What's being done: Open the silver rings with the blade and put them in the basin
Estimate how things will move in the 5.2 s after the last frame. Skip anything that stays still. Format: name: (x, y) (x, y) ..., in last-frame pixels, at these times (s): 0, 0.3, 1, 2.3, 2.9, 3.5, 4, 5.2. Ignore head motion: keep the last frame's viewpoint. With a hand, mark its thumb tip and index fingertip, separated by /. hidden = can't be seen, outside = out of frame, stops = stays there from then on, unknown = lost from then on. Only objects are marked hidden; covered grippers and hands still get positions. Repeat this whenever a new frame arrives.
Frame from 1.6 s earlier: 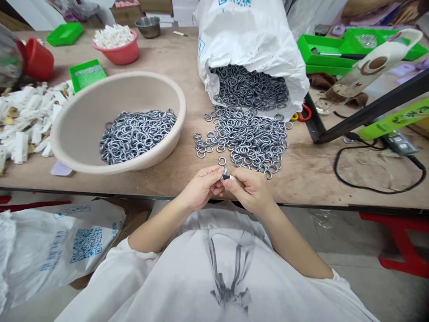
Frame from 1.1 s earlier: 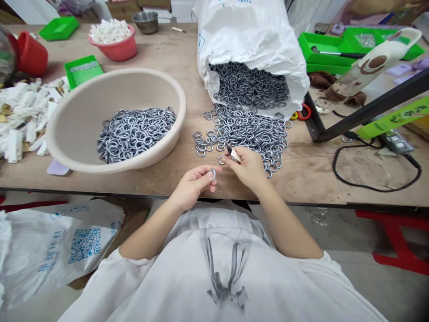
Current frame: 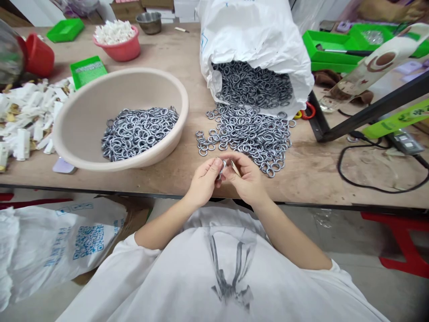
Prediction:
small blade with white handle: (235, 168) (229, 168) hidden (227, 163) (220, 172) (201, 153) (220, 168) hidden
bunch of silver rings: (218, 178) (214, 176) (214, 178) (212, 178) (210, 181) (186, 178) (208, 178) (210, 189)
silver ring: hidden hidden (201, 153) (201, 153) (201, 153) (204, 159) (208, 166) (215, 183)
left hand: (223, 158)/(222, 172) (220, 155)/(217, 172) (216, 164)/(211, 180) (217, 158)/(218, 172) (217, 161)/(214, 174) (189, 164)/(193, 165) (209, 160)/(210, 172) (216, 171)/(212, 185)
right hand: (222, 166)/(222, 157) (222, 171)/(226, 176) (224, 147)/(228, 161) (214, 163)/(219, 163) (215, 175)/(223, 185) (202, 156)/(203, 153) (207, 168)/(212, 170) (222, 156)/(227, 170)

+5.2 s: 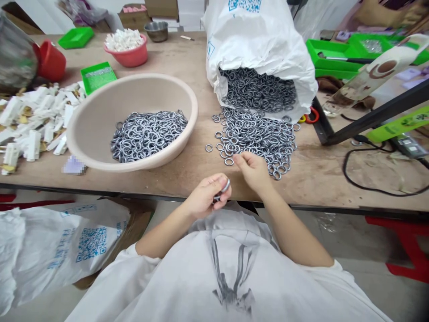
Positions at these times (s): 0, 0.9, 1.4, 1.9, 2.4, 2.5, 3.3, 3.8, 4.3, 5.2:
small blade with white handle: hidden (222, 171) (234, 164) (228, 178) (230, 162) (230, 160) (229, 160) (240, 162) (235, 169) (236, 175)
bunch of silver rings: (221, 191) (213, 184) (220, 182) (221, 184) (222, 190) (212, 181) (205, 181) (214, 185) (205, 177) (216, 185)
silver ring: (209, 148) (213, 167) (222, 171) (224, 170) (226, 183) hidden hidden hidden hidden hidden
silver ring: hidden hidden hidden hidden hidden hidden hidden hidden (217, 176) (221, 169)
left hand: (227, 173)/(221, 186) (217, 161)/(217, 173) (225, 162)/(223, 177) (227, 164)/(222, 178) (227, 171)/(222, 187) (219, 169)/(218, 182) (209, 162)/(211, 168) (225, 170)/(223, 169) (211, 154)/(210, 160) (223, 167)/(221, 177)
right hand: (231, 158)/(235, 172) (214, 171)/(216, 173) (228, 170)/(229, 172) (224, 181)/(236, 188) (231, 159)/(238, 170) (226, 161)/(231, 164) (231, 163)/(233, 160) (232, 165)/(228, 160) (229, 172)/(228, 170) (226, 173)/(220, 163)

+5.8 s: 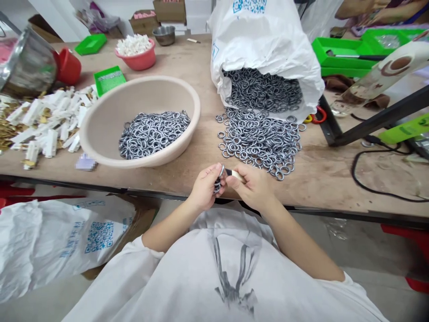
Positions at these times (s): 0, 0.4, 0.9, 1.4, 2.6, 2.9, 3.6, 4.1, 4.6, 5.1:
small blade with white handle: (233, 174) (228, 175) (221, 153) (236, 167) (223, 147) (222, 146) (242, 159) (235, 163) (235, 161) (234, 145)
bunch of silver rings: (218, 185) (216, 185) (209, 179) (219, 182) (212, 181) (201, 178) (221, 184) (218, 185) (221, 191) (206, 178)
left hand: (224, 163)/(221, 177) (225, 166)/(220, 178) (217, 167)/(219, 166) (226, 163)/(223, 171) (220, 169)/(220, 174) (207, 163)/(209, 167) (233, 168)/(227, 176) (230, 165)/(225, 176) (234, 175)/(226, 186) (210, 168)/(216, 165)
right hand: (224, 174)/(231, 181) (222, 176)/(237, 186) (224, 155)/(225, 155) (224, 165)/(227, 170) (220, 152)/(224, 150) (226, 147)/(224, 148) (229, 162)/(229, 165) (232, 164)/(234, 173) (233, 163)/(242, 175) (233, 149)/(235, 150)

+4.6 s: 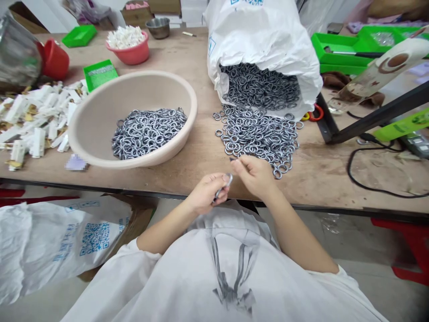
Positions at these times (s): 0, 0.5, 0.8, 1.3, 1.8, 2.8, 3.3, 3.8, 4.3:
small blade with white handle: (233, 160) (231, 144) (240, 154) (235, 163) (229, 173) (234, 150) (232, 168) (233, 173) (232, 160)
bunch of silver rings: (219, 191) (204, 178) (207, 175) (221, 183) (218, 184) (205, 174) (219, 184) (218, 185) (221, 193)
silver ring: hidden hidden (227, 157) (227, 161) (224, 166) hidden hidden hidden hidden
silver ring: hidden hidden hidden hidden hidden (222, 153) (223, 169) (224, 173) (227, 186)
left hand: (232, 175)/(224, 186) (208, 168)/(214, 165) (209, 155)/(217, 167) (230, 164)/(224, 175) (228, 163)/(221, 173) (208, 161)/(211, 163) (228, 170)/(226, 170) (227, 172)/(222, 179) (230, 184)/(226, 190)
right hand: (231, 162)/(240, 175) (231, 148)/(233, 149) (227, 151)/(232, 160) (226, 163)/(225, 161) (225, 176)/(231, 183) (223, 152)/(225, 158) (223, 171)/(221, 164) (230, 173)/(235, 184) (231, 164)/(240, 177)

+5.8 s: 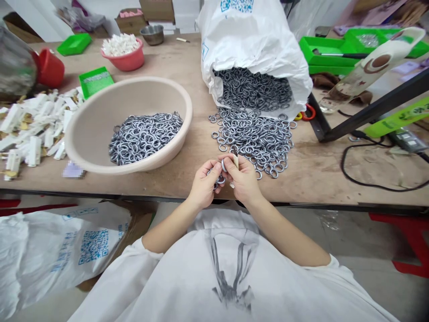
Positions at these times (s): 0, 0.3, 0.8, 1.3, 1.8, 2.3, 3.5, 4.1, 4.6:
small blade with white handle: (236, 161) (239, 163) (226, 175) (225, 176) (230, 150) (235, 152) (223, 173) (219, 135) (220, 140)
bunch of silver rings: (219, 181) (218, 181) (214, 183) (215, 186) (150, 129) hidden hidden hidden hidden
silver ring: hidden hidden hidden hidden hidden (230, 162) (217, 168) (213, 178) hidden
left hand: (224, 163)/(222, 169) (224, 163)/(224, 172) (222, 163)/(218, 174) (222, 166)/(218, 177) (161, 126)/(163, 128) (183, 142)/(187, 142) (221, 168)/(214, 180) (213, 175)/(219, 182) (207, 162)/(209, 160)
right hand: (223, 159)/(220, 160) (224, 162)/(218, 163) (220, 179)/(230, 184) (218, 177)/(231, 188) (223, 154)/(226, 150) (220, 153)/(223, 159) (217, 176)/(224, 187) (212, 141)/(214, 139) (214, 147)/(214, 147)

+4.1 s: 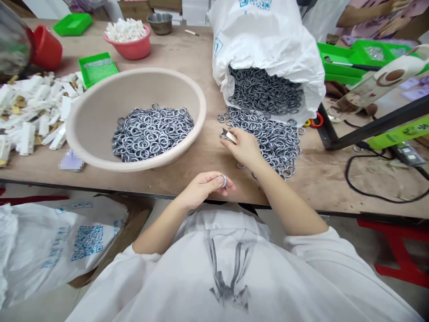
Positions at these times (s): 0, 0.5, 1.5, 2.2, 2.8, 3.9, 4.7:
small blade with white handle: (229, 136) (230, 142) (233, 175) (224, 143) (236, 156) (232, 171) (238, 157)
silver ring: hidden (222, 145) (227, 169) (219, 174) hidden hidden hidden
silver ring: hidden hidden (228, 146) (227, 156) (226, 165) (231, 171) hidden
left hand: (225, 178)/(229, 184) (217, 163)/(218, 161) (230, 161)/(226, 177) (222, 168)/(223, 173) (223, 158)/(221, 169) (236, 170)/(226, 182) (223, 162)/(220, 166)
right hand: (221, 142)/(222, 139) (223, 148)/(223, 148) (231, 178)/(236, 185) (221, 147)/(225, 146) (228, 156)/(228, 167) (233, 169)/(241, 181) (232, 159)/(233, 165)

